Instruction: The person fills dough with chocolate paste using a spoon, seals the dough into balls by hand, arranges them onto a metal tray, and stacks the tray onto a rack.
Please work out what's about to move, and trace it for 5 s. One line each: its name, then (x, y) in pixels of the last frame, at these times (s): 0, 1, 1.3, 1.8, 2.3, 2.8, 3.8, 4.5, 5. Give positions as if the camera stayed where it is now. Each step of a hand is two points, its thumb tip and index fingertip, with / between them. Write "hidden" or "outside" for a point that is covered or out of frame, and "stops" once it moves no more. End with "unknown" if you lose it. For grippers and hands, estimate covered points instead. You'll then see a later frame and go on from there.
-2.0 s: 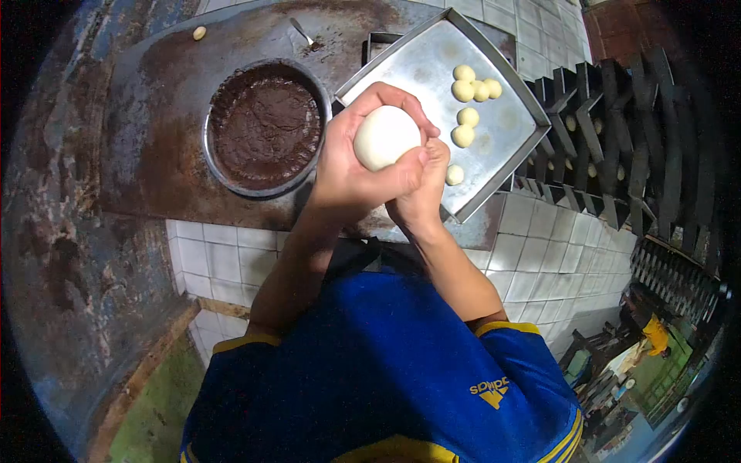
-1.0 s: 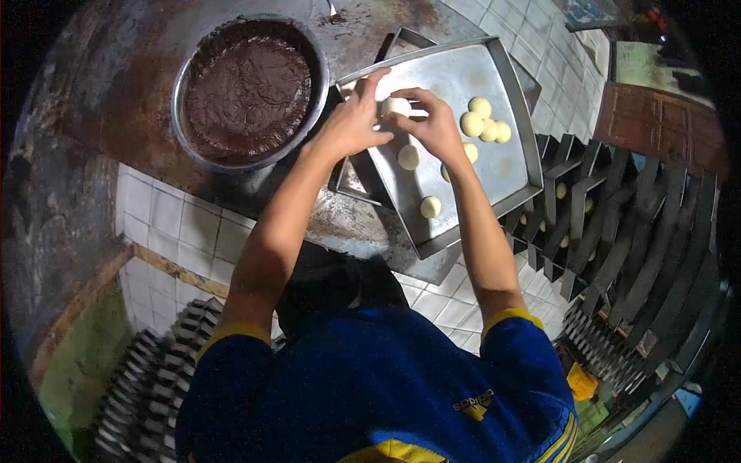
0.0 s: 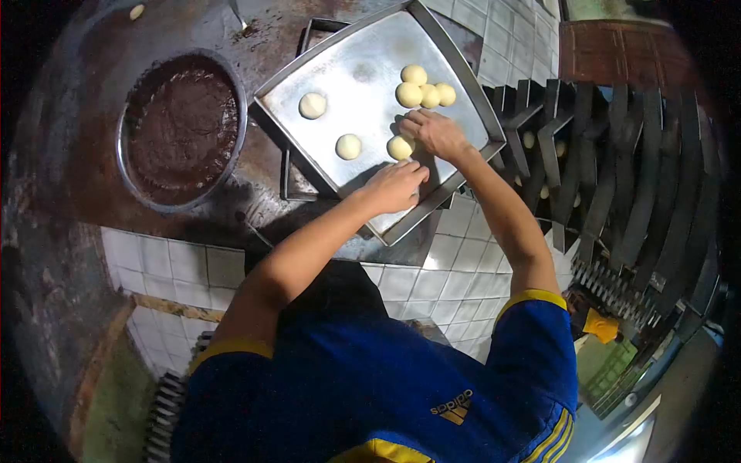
dough ball: (409, 125) (184, 187) (94, 231) (126, 217) (94, 226) (99, 226) (96, 210) (98, 267) (89, 269)
metal spoon: (257, 233) (257, 233) (257, 233) (250, 220) (156, 182) (162, 182) (182, 229) hidden hidden
left hand: (416, 197)/(423, 180) (172, 114)/(228, 105) (99, 160)/(120, 139) (145, 221)/(133, 198) (106, 235)/(94, 218) (113, 238)/(102, 221) (115, 201)/(116, 190) (135, 270)/(136, 242) (105, 251)/(117, 241)
right hand: (417, 137)/(403, 123) (234, 114)/(235, 133) (106, 164)/(121, 174) (252, 233)/(262, 223) (161, 185)/(154, 174) (166, 187)/(160, 173) (187, 241)/(184, 228) (117, 274)/(114, 239) (102, 288)/(79, 241)

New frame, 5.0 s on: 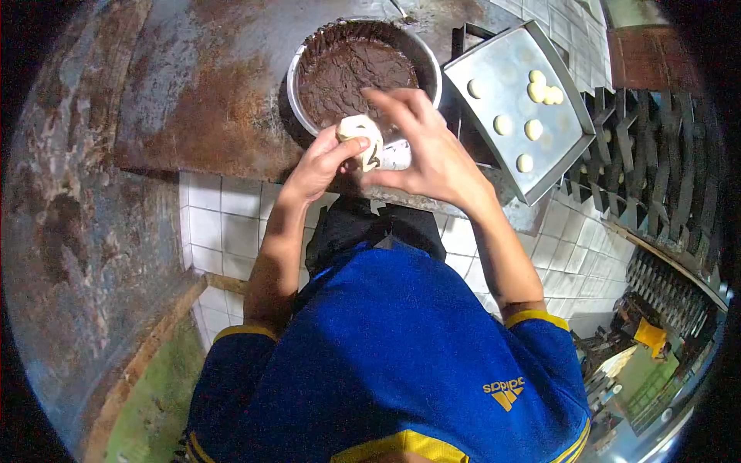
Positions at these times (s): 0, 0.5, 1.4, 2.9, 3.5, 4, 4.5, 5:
dough ball: (360, 140) (363, 126) (400, 115) (620, 115) (627, 119) (642, 151) (606, 112) (590, 139)
left hand: (364, 137)/(373, 135) (373, 138)/(376, 113) (402, 101)/(399, 93) (652, 138)/(649, 115) (656, 138)/(649, 114) (662, 173)/(670, 153) (616, 123)/(620, 94) (591, 145)/(597, 123)
right hand: (372, 166)/(375, 102) (386, 130)/(383, 115) (407, 139)/(419, 95) (621, 128)/(613, 112) (635, 134)/(625, 114) (648, 150)/(650, 138) (624, 163)/(621, 143) (603, 144)/(604, 130)

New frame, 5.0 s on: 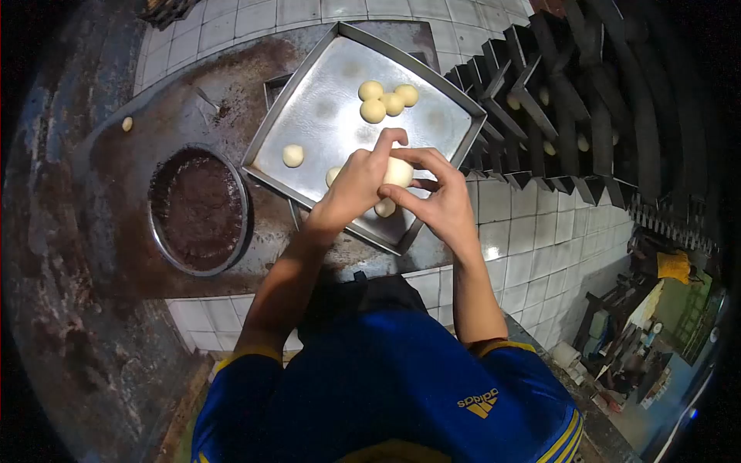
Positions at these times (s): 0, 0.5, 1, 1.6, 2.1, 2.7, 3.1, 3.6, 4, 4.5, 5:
dough ball: (396, 174) (433, 116) stops
dough ball: (383, 159) (383, 159) (383, 159) (378, 159) (268, 200) (202, 272) (219, 277) (169, 294) (173, 299) (169, 286) (172, 269)
metal spoon: hidden hidden hidden hidden hidden hidden (282, 267) (209, 253) (208, 250) (168, 283) (251, 277)
left hand: (405, 178)/(401, 141) (379, 146)/(365, 92) (308, 215)/(286, 183) (313, 222)/(297, 192) (222, 200)/(250, 197) (183, 262)/(182, 246) (210, 292)/(200, 275) (170, 302)/(154, 293) (175, 306)/(164, 297) (168, 291)/(161, 286) (170, 273)/(163, 268)
right hand: (386, 191)/(395, 156) (433, 121)/(439, 105) (435, 100)/(446, 91) (386, 167)/(383, 163) (238, 232)/(244, 216) (133, 278)/(144, 283) (258, 274)/(271, 266) (205, 264)/(197, 257) (197, 263)/(197, 256) (162, 298)/(153, 293) (239, 288)/(239, 283)

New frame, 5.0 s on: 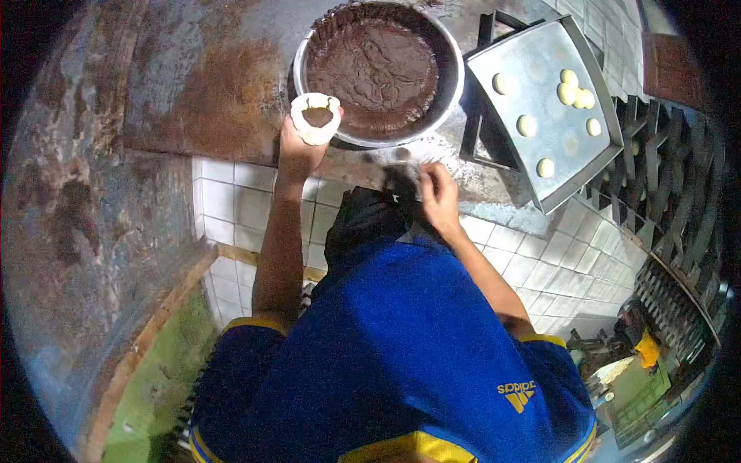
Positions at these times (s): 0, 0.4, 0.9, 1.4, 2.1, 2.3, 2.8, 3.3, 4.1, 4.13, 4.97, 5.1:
dough ball: (315, 118) (403, 136) (444, 131) (490, 116) (593, 131) (609, 167) (610, 161) (577, 147) hidden hidden (571, 145) (571, 145)
metal spoon: (411, 170) (429, 177) (447, 184) stops
left hand: (336, 117)/(322, 107) (424, 163)/(419, 139) (454, 146)/(458, 127) (504, 112)/(503, 90) (641, 171)/(645, 139) (649, 200)/(655, 169) (621, 176)/(628, 148) (586, 154)/(600, 126) (582, 160)/(593, 146) (584, 160)/(594, 145) (591, 130)/(597, 116) (589, 125)/(594, 112)
right hand: (426, 175)/(422, 170) (410, 183)/(440, 107) (474, 145)/(466, 118) (515, 124)/(508, 107) (620, 175)/(610, 138) (624, 177)/(621, 155) (628, 178)/(635, 157) (584, 152)/(591, 140) (622, 189)/(618, 183) (626, 189)/(620, 183) (595, 106)/(596, 98) (595, 107)/(593, 100)

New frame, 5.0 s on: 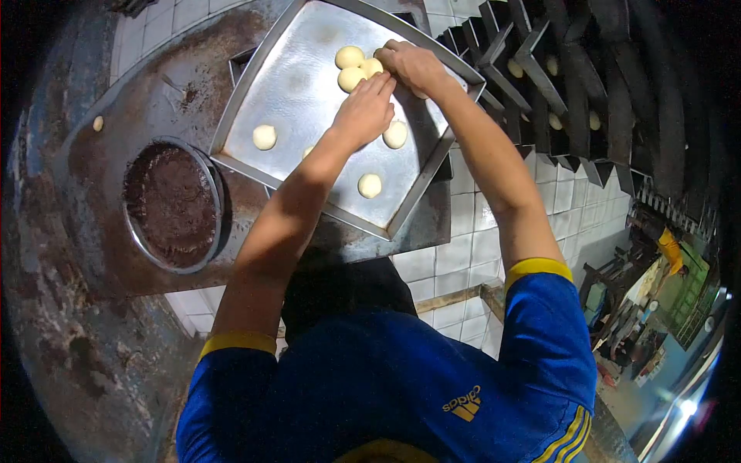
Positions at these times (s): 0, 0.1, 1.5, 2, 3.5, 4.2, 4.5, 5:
dough ball: (384, 56) (391, 67) (165, 290) (150, 289) (152, 292) (131, 302) (136, 283) (155, 321)
metal spoon: (286, 254) (286, 254) (286, 254) (258, 263) (186, 216) (141, 292) (214, 259) (279, 261)
left hand: (390, 106)/(392, 80) (384, 103)/(386, 79) (192, 299)/(163, 265) (159, 297)/(150, 286) (161, 295)/(152, 286) (138, 304)/(130, 293) (142, 282)/(141, 273) (174, 322)/(168, 302)
right hand: (391, 66)/(387, 55) (393, 67)/(389, 59) (116, 311)/(130, 293) (259, 272)/(256, 263) (180, 227)/(182, 220) (156, 314)/(131, 313) (211, 285)/(213, 279) (154, 347)/(130, 316)

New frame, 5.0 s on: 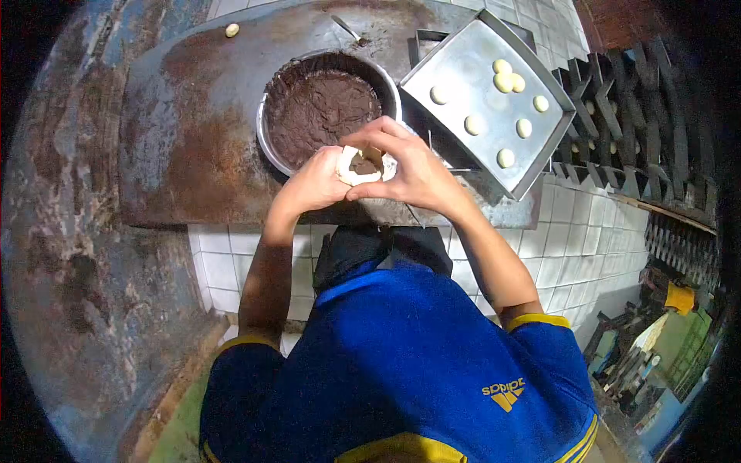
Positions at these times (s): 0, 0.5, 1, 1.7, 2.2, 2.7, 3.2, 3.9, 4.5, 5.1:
dough ball: (366, 164) (353, 145) (350, 140) (375, 109) (492, 86) (501, 88) (478, 58) (470, 64) stops
dough ball: (516, 82) (516, 82) (516, 82) (516, 82) (516, 82) (516, 82) (516, 82) (518, 83) (528, 93) (467, 86)
left hand: (365, 187)/(367, 163) (369, 167)/(364, 138) (329, 140)/(345, 119) (359, 98)/(369, 84) (552, 101)/(540, 73) (529, 92)/(520, 58) (486, 70)/(461, 33) (517, 114)/(513, 92) (530, 65)/(532, 77) (467, 39)/(472, 48)
right hand: (358, 188)/(353, 134) (367, 144)/(367, 131) (350, 154)/(348, 122) (395, 107)/(387, 97) (503, 90)/(495, 69) (541, 118)/(531, 108) (483, 59)/(479, 49) (526, 86)/(523, 75) (543, 96)/(539, 86) (485, 41)/(476, 47)

